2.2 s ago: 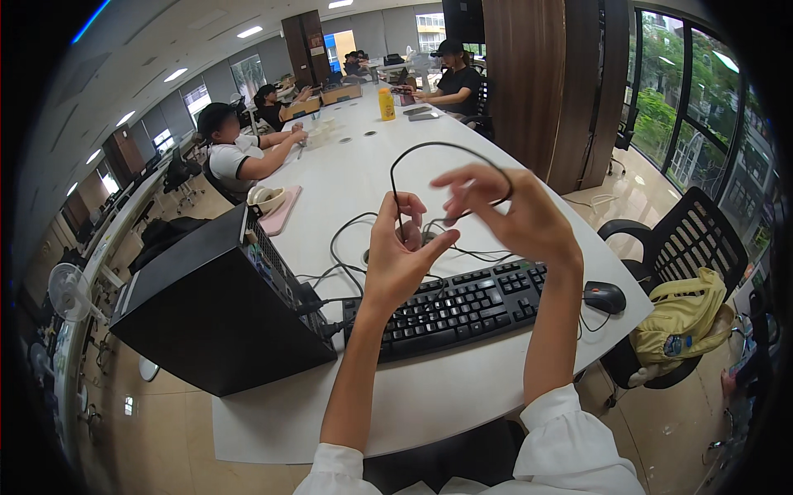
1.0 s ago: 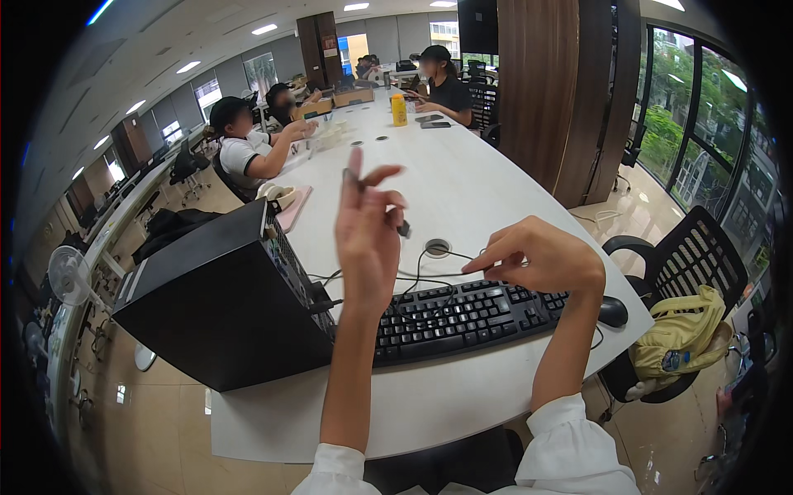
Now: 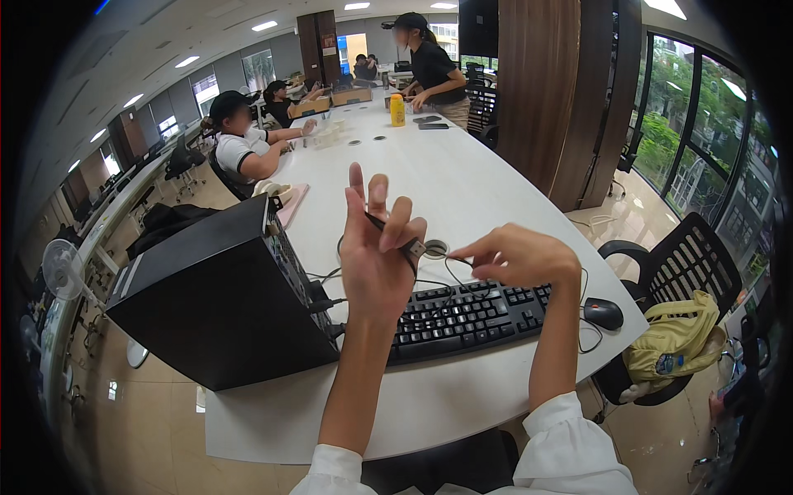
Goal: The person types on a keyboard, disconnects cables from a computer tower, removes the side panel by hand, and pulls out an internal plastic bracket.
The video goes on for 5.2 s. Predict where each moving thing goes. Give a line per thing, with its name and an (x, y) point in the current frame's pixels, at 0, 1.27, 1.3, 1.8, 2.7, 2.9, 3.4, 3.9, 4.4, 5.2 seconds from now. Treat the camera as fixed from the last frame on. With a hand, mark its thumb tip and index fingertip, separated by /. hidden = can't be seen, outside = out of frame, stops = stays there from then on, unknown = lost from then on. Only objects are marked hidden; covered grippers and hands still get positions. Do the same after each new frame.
black wired mouse: (602, 313) (602, 311) (602, 311) (609, 315) (571, 347) (577, 349) (539, 335) (440, 356) (442, 348) (485, 371)
left hand: (343, 188)/(367, 158) (301, 191)/(323, 156) (298, 191)/(319, 157) (451, 225)/(468, 290) (376, 194)/(377, 186) (439, 213)/(438, 258) (434, 218)/(446, 272) (344, 188)/(358, 204) (273, 187)/(276, 219) (388, 196)/(364, 154)
right hand: (479, 274)/(451, 254) (427, 335)/(403, 299) (429, 337)/(402, 300) (485, 269)/(477, 252) (451, 300)/(438, 298) (468, 275)/(462, 270) (480, 261)/(466, 241) (453, 294)/(438, 268) (454, 306)/(428, 287) (432, 317)/(451, 300)

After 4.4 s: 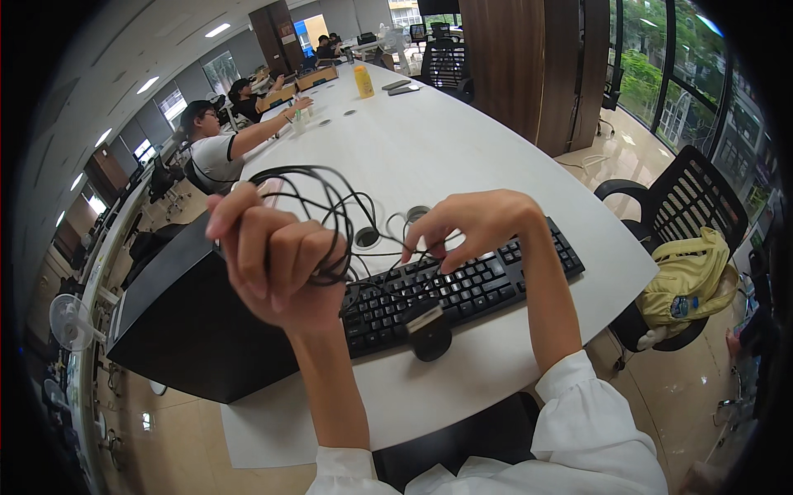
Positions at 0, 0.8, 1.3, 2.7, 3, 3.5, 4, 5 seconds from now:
black wired mouse: (429, 330) (480, 350) (473, 365) (528, 306) (533, 305) (526, 310) (508, 323) (530, 252)
left hand: (209, 199)/(209, 235) (331, 175)/(301, 136) (381, 232)/(365, 232) (283, 191)/(319, 187) (235, 191)/(268, 195) (249, 222)/(307, 155) (199, 213)/(162, 197) (366, 196)/(374, 212)
right hand: (442, 277)/(412, 260) (411, 299)/(431, 275) (431, 243)/(441, 223) (409, 210)/(397, 208) (439, 167)/(431, 173) (406, 186)/(397, 198) (434, 287)/(398, 279) (448, 147)/(436, 144)

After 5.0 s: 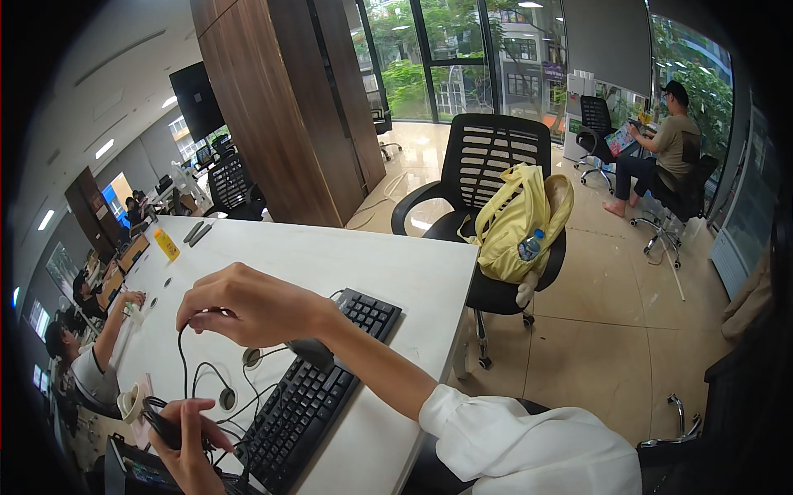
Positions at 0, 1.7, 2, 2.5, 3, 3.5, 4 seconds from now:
black wired mouse: (313, 354) hidden hidden hidden (360, 375) (396, 362) (428, 304)
right hand: (195, 327)/(188, 330) (258, 393)/(261, 397) (270, 384)/(272, 387) (278, 359)/(279, 362) (278, 316)/(288, 345) (292, 323)/(318, 322) (370, 256)/(365, 253)

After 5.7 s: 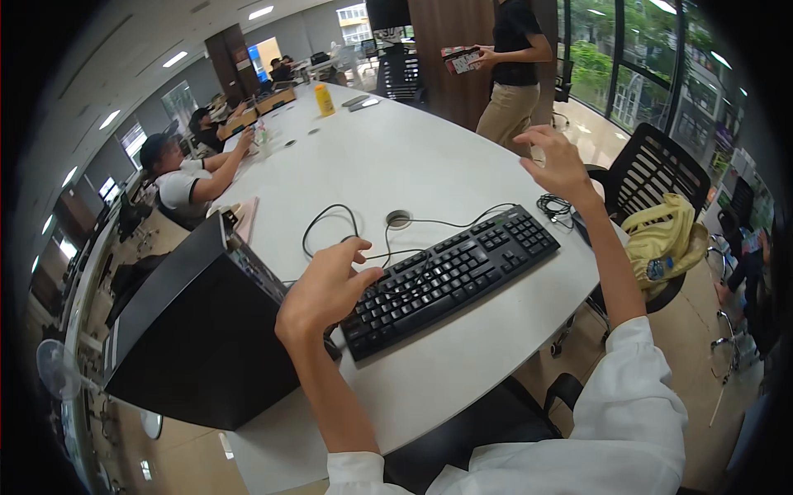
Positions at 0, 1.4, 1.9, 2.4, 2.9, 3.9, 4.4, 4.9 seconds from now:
black keyboard cable: (428, 223) (422, 218) (421, 220) (409, 222) (413, 219) (366, 240) (359, 146) (384, 194)
left hand: (380, 269)/(368, 249) (241, 243)/(214, 209) (233, 253)/(220, 220) (239, 252)/(223, 214) (240, 254)/(223, 213) (327, 211)/(314, 231) (273, 187)/(310, 192) (408, 175)/(466, 199)
right hand: (526, 163)/(521, 145) (314, 317)/(321, 314) (315, 312)/(329, 315) (322, 307)/(322, 307) (316, 308)/(325, 302) (360, 232)/(338, 215) (386, 191)/(371, 173) (372, 190)/(345, 166)

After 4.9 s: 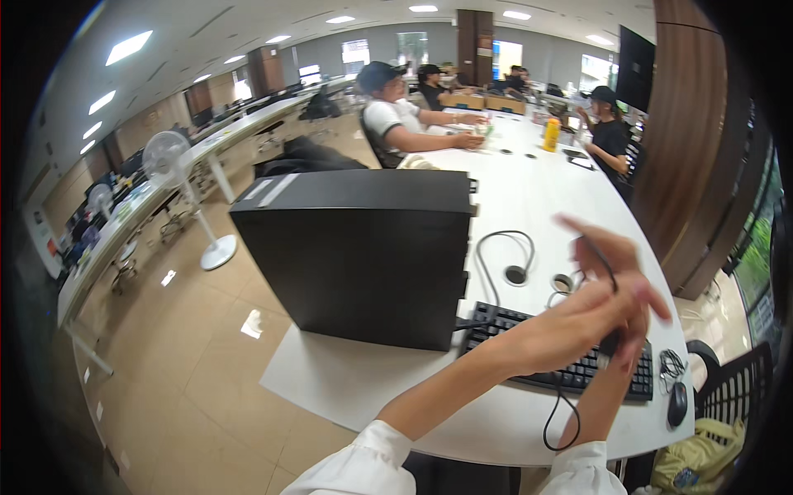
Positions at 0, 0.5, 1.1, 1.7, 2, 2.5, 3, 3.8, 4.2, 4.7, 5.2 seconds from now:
black keyboard cable: (601, 266) (535, 227) (620, 307) (643, 268) (648, 269) (653, 288) (649, 275) (634, 239) (637, 285) (634, 208) (621, 191)
left hand: (645, 274)/(654, 315) (566, 217)/(593, 222) (594, 234)/(603, 286) (612, 335)/(565, 340) (618, 348)/(570, 374) (629, 326)/(582, 405) (623, 303)/(617, 331) (592, 213)/(624, 246) (599, 296)/(594, 310) (589, 215)/(596, 226) (582, 214)/(607, 235)
right hand: (588, 254)/(579, 219) (538, 329)/(526, 306) (614, 230)/(610, 219) (663, 238)/(656, 187) (668, 236)/(668, 180) (705, 225)/(706, 195) unknown

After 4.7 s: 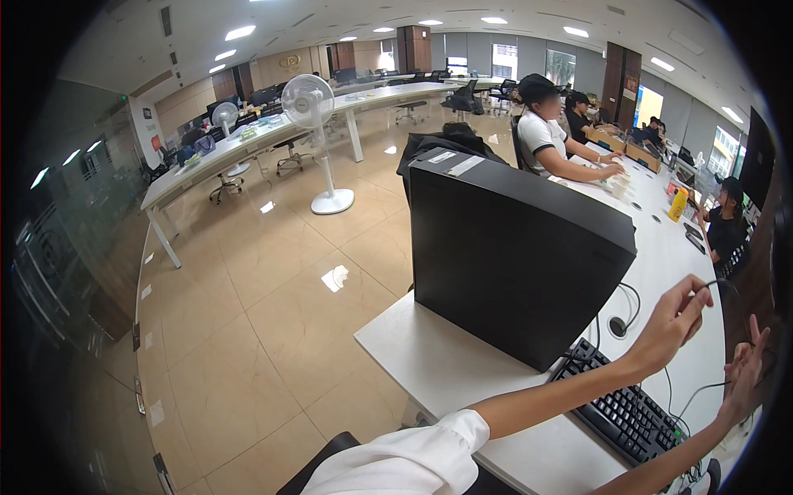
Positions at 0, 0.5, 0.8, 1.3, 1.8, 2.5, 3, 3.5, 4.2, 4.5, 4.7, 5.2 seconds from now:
black keyboard cable: (734, 303) (732, 282) (731, 344) (725, 376) (732, 374) (702, 311) (712, 299) (666, 289) (704, 338) (704, 348) (711, 356) (673, 332)
left hand: (706, 294)/(707, 305) (708, 289)/(717, 315) (678, 355)/(670, 356) (673, 381)/(685, 337) (683, 371)/(669, 380) (678, 292)/(668, 316) (690, 303)/(671, 337) (652, 234)/(640, 281) (690, 327)/(683, 288) (674, 390)/(678, 358) (673, 368)/(654, 374) (662, 342)/(657, 350)
right hand: (761, 333)/(754, 322) (745, 317)/(733, 319) (766, 337)/(762, 325) unknown

